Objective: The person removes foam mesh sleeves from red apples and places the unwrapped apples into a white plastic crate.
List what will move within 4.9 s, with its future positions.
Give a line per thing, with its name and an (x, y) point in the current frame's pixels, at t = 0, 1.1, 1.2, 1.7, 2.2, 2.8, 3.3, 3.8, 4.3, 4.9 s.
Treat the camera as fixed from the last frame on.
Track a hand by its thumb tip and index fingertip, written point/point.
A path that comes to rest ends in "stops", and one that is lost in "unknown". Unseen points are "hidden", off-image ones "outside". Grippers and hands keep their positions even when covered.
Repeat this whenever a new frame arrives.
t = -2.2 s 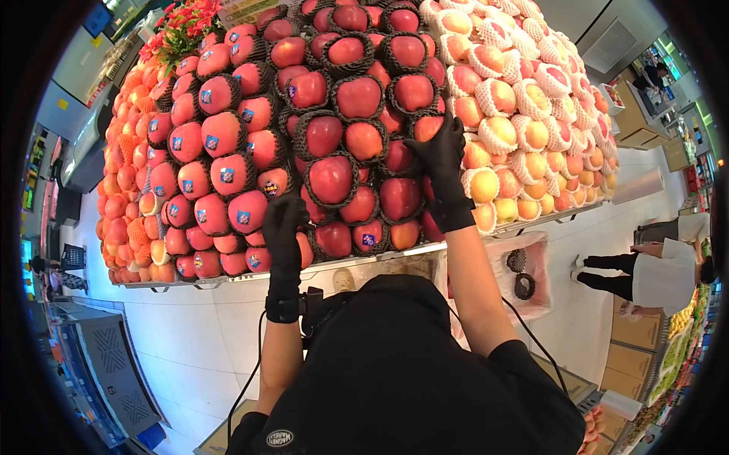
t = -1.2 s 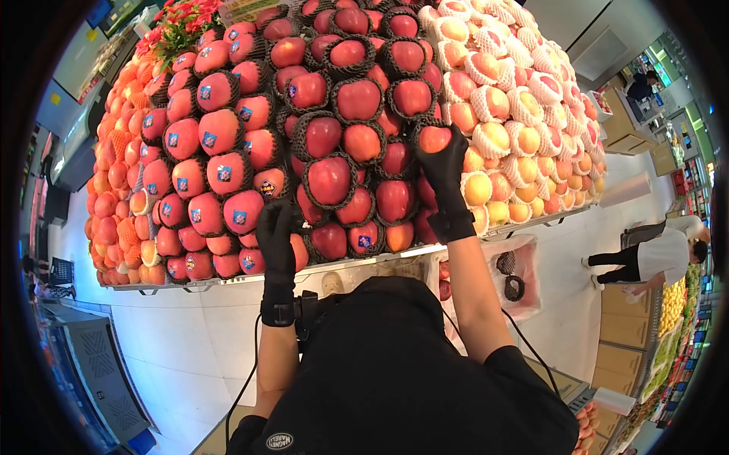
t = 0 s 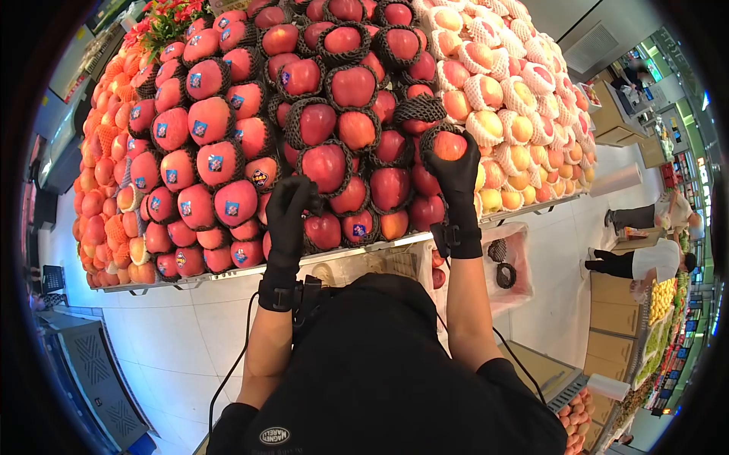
red-yellow streaked apple: (449, 146) (424, 152) (407, 153) (350, 155) (349, 156) (344, 157) (360, 167) (351, 184) (337, 172) (270, 175)
black foam mesh sleeve: (435, 135) (399, 143) (381, 142) (346, 123) (343, 123) (337, 124) (335, 136) (337, 146) (357, 142) (362, 187)
left hand: (304, 188)/(307, 182) (366, 185)/(366, 159) (374, 187)/(367, 153) (342, 178)/(321, 145) (350, 190)/(330, 148) (346, 191)/(326, 146) (319, 170)/(324, 155) (316, 156)/(322, 151) (351, 198)/(324, 150) (306, 203)/(262, 159)
right hand: (426, 153)/(464, 133) (397, 166)/(434, 132) (383, 166)/(421, 130) (377, 152)/(385, 133) (385, 163)/(374, 147) (378, 156)/(365, 144) (363, 176)/(377, 142) (355, 189)/(369, 151) (369, 181)/(368, 159) (400, 177)/(385, 175)

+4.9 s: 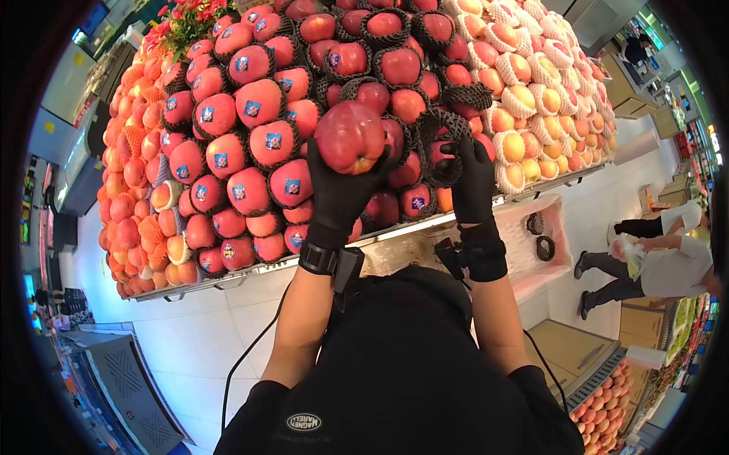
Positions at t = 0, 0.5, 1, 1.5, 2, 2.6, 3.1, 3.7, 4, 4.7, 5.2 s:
red-yellow streaked apple: (351, 138) (338, 165) (379, 182) (476, 208) (462, 219) (499, 224) (513, 233) (533, 243) (516, 257) (489, 274) (487, 276)
black foam mesh sleeve: (441, 146) (434, 191) (450, 205) (507, 238) (537, 232) (541, 225) stops
left hand: (390, 162)/(340, 123) (360, 188)/(356, 167) (409, 204)/(380, 176) (495, 226)/(487, 209) (483, 235)/(466, 213) (507, 251)/(494, 210) (519, 261)/(515, 219) (485, 233)/(478, 218) (476, 230)/(469, 219) (455, 239)/(444, 225) (450, 239)/(440, 227)
right hand: (468, 138)/(453, 138) (448, 185)/(447, 177) (488, 212)/(477, 215) (523, 250)/(521, 249) (548, 246)/(550, 243) (538, 232)/(530, 232) (509, 248)/(517, 214) (532, 242)/(534, 229) (511, 257)/(520, 247) (483, 271)/(496, 267) (486, 267)/(488, 267)

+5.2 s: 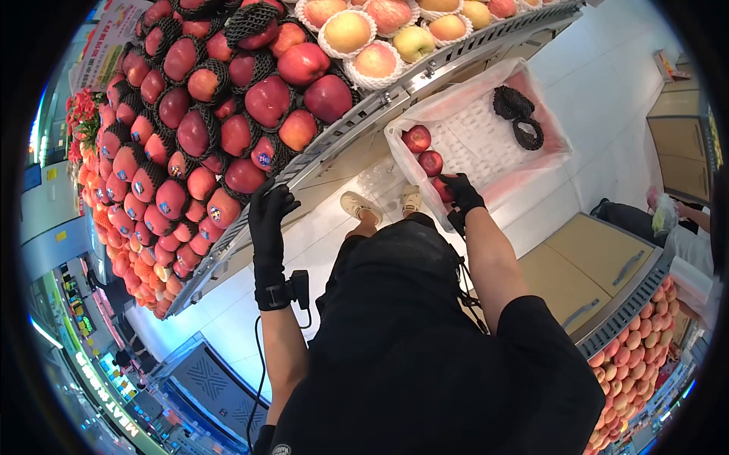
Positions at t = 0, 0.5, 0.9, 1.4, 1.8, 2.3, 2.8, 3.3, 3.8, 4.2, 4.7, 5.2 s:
right hand: (437, 178)/(448, 176) (436, 181)/(446, 176) (454, 172)/(452, 182) (438, 185)/(447, 183) (439, 175)/(446, 177) (455, 177)/(456, 179) (443, 143)/(445, 137) (331, 100)/(333, 110) (207, 133)/(209, 118) (207, 121)/(211, 113) (222, 40)/(235, 5) (219, 53)/(234, 9)

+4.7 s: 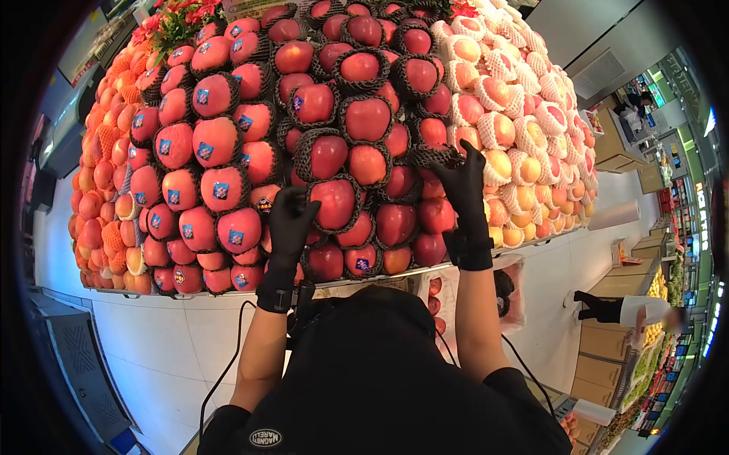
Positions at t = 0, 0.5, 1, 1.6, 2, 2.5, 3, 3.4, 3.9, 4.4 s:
dark red apple: (435, 160) (429, 157) (394, 155) (334, 172) (347, 171) (341, 170) (340, 168) (331, 167) (322, 175) (304, 209)
black foam mesh sleeve: (436, 156) (427, 154) (389, 164) (324, 150) (316, 154) (310, 158) (303, 169) (307, 142) (334, 160) (289, 161)
left hand: (318, 205)/(304, 191) (302, 204)/(293, 195) (305, 192)/(307, 175) (343, 207)/(318, 160) (354, 216)/(321, 157) (348, 217)/(317, 160) (333, 205)/(319, 169) (344, 213)/(298, 156) (331, 216)/(293, 154) (309, 250)/(279, 180)
right hand: (431, 163)/(459, 147) (414, 165)/(445, 139) (379, 183)/(408, 134) (353, 198)/(367, 144) (375, 182)/(378, 148) (372, 182)/(370, 153) (356, 185)/(363, 147) (354, 186)/(361, 148) (330, 195)/(350, 147) (323, 203)/(321, 173)

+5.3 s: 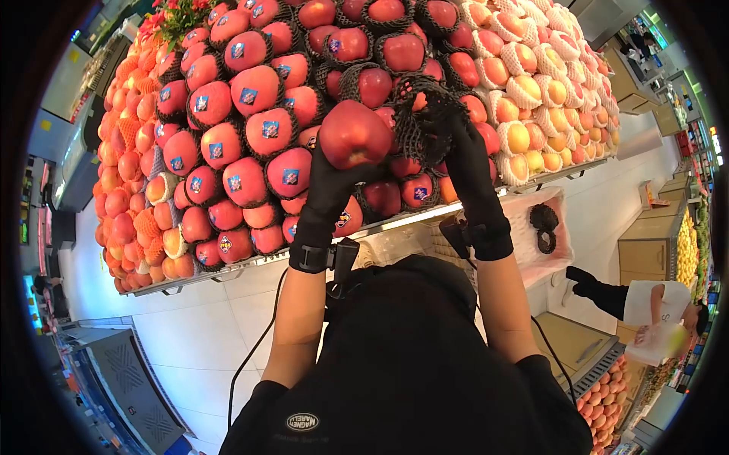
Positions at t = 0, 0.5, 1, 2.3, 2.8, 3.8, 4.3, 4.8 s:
dark red apple: (354, 136) (409, 143) (448, 155) (513, 223) (537, 225) (516, 252) (507, 234) (499, 229)
black foam mesh sleeve: (421, 121) (480, 177) (506, 193) (530, 245) stops
left hand: (375, 166)/(349, 128) (421, 156)/(410, 140) (452, 181)/(459, 151) (517, 217)/(504, 206) (512, 208)/(506, 213) (481, 215)/(477, 210) (465, 220)/(462, 217) (447, 230)/(445, 227)
right hand: (450, 117)/(435, 107) (506, 171)/(496, 165) (530, 197)/(521, 198) (525, 238)/(518, 207) (533, 238)/(530, 207) (506, 256)/(519, 248) (497, 240)/(510, 230) (488, 235)/(503, 222)

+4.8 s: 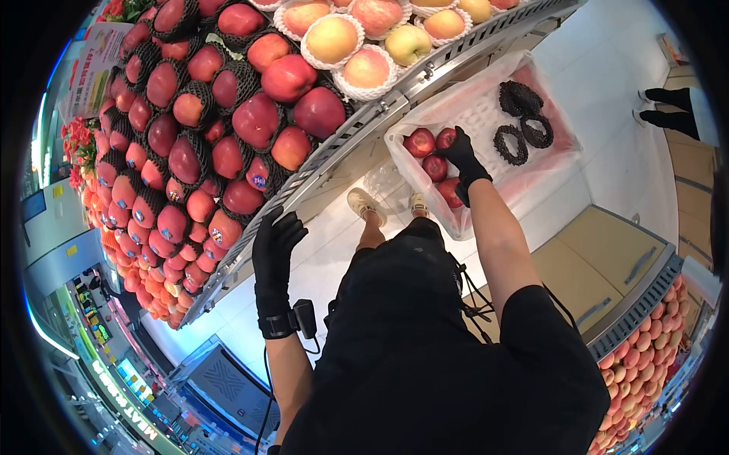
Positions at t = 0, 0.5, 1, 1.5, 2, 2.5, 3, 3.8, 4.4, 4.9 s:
red apple in black mesh sleeve: (136, 68) (136, 68) (136, 68) (136, 68) (136, 68) (136, 68) (135, 72) (111, 110) (140, 144) (147, 142)
left hand: (267, 222)/(282, 210) (265, 223)/(278, 211) (243, 225)/(257, 227) (203, 221)/(207, 222) (184, 186)/(155, 180) (185, 187)/(154, 176) (186, 183)/(157, 175) (122, 189)/(118, 181) (113, 179)/(117, 162) (131, 176)/(121, 162)
right hand: (434, 153)/(457, 126) (437, 148)/(454, 120) (442, 145)/(460, 124) (462, 128)/(464, 128) (367, 77)/(383, 99) (200, 96)/(203, 78) (127, 92)/(105, 79) (100, 148)/(78, 122) (120, 163)/(115, 132) (125, 176)/(122, 129)

